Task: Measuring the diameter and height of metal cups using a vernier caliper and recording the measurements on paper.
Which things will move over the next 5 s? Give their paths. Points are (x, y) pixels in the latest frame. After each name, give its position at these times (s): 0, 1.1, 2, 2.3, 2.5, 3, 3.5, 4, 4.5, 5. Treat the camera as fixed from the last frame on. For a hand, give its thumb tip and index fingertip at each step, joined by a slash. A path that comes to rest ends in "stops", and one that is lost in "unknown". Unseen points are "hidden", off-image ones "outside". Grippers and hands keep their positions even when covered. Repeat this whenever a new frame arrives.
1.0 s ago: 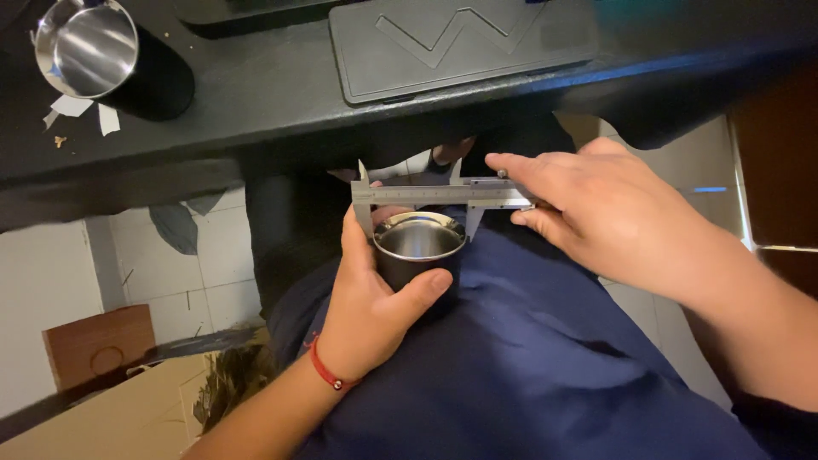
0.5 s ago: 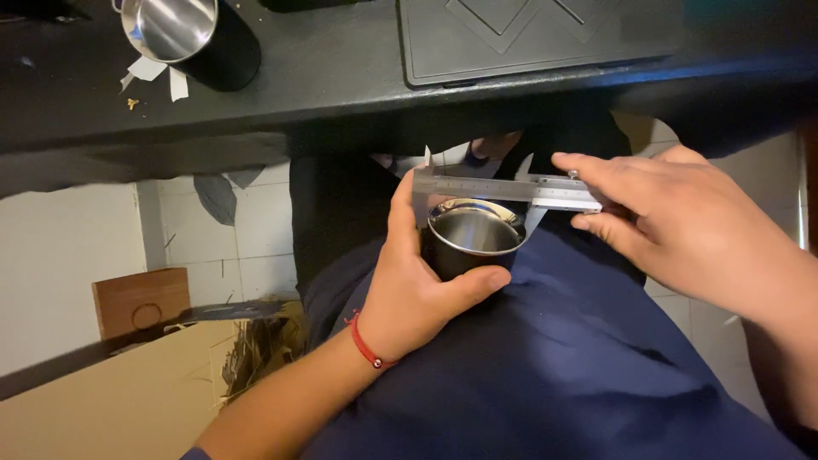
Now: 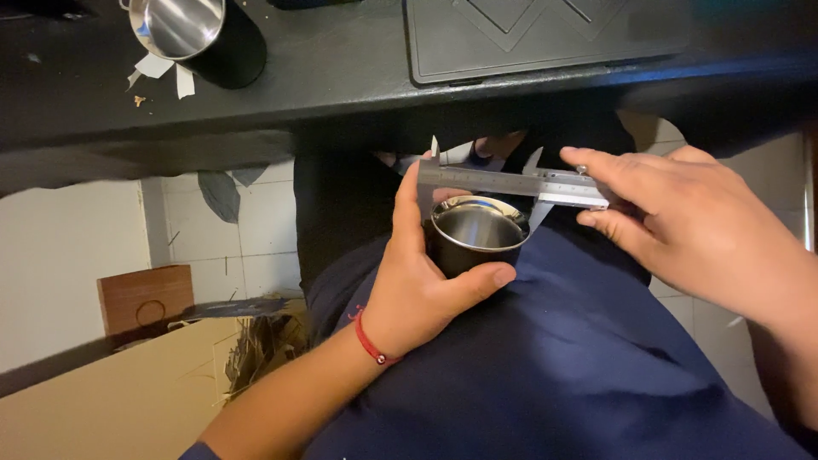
black metal cup with steel interior: (477, 238) (480, 240) (478, 240) (479, 239) (476, 236) (473, 239) (489, 268) (494, 250) (483, 253) (480, 250)
steel vernier caliper: (550, 188) (553, 193) (555, 192) (555, 194) (553, 193) (549, 191) (567, 262) (562, 234) (561, 201) (559, 198)
left hand: (506, 275)/(428, 157) (511, 282)/(450, 180) (509, 279)/(439, 168) (507, 278)/(432, 167) (506, 275)/(443, 168) (507, 275)/(442, 171) (495, 355)/(468, 203) (438, 240)/(470, 189) (430, 218)/(467, 203) (472, 259)/(469, 203)
right hand: (588, 224)/(569, 152) (590, 220)/(572, 159) (598, 216)/(581, 148) (603, 227)/(583, 152) (595, 227)/(584, 151) (585, 225)/(581, 146) (623, 266)/(611, 212) (612, 241)/(601, 196) (595, 232)/(579, 167) (596, 225)/(577, 162)

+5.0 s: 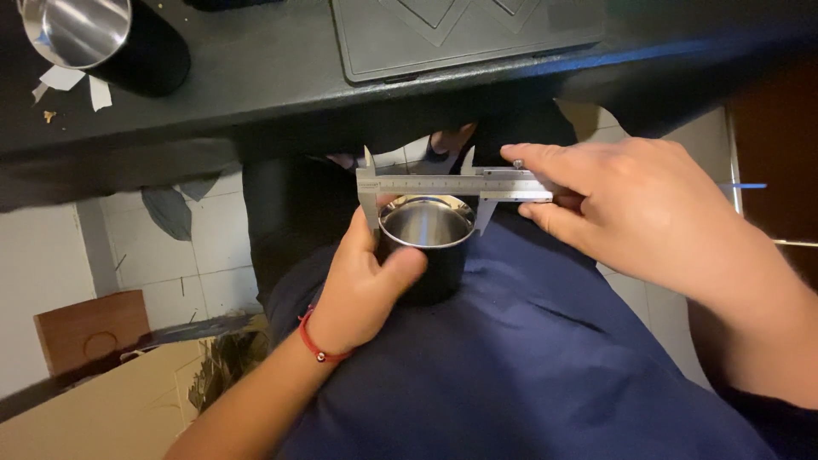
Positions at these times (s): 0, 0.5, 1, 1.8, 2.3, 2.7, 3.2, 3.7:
left hand: (418, 253)/(412, 197) (444, 264)/(359, 153) (444, 264)/(359, 152) (446, 263)/(363, 154) (447, 265)/(364, 156) (446, 259)/(375, 157) (446, 259)/(375, 160) (455, 272)/(368, 155)

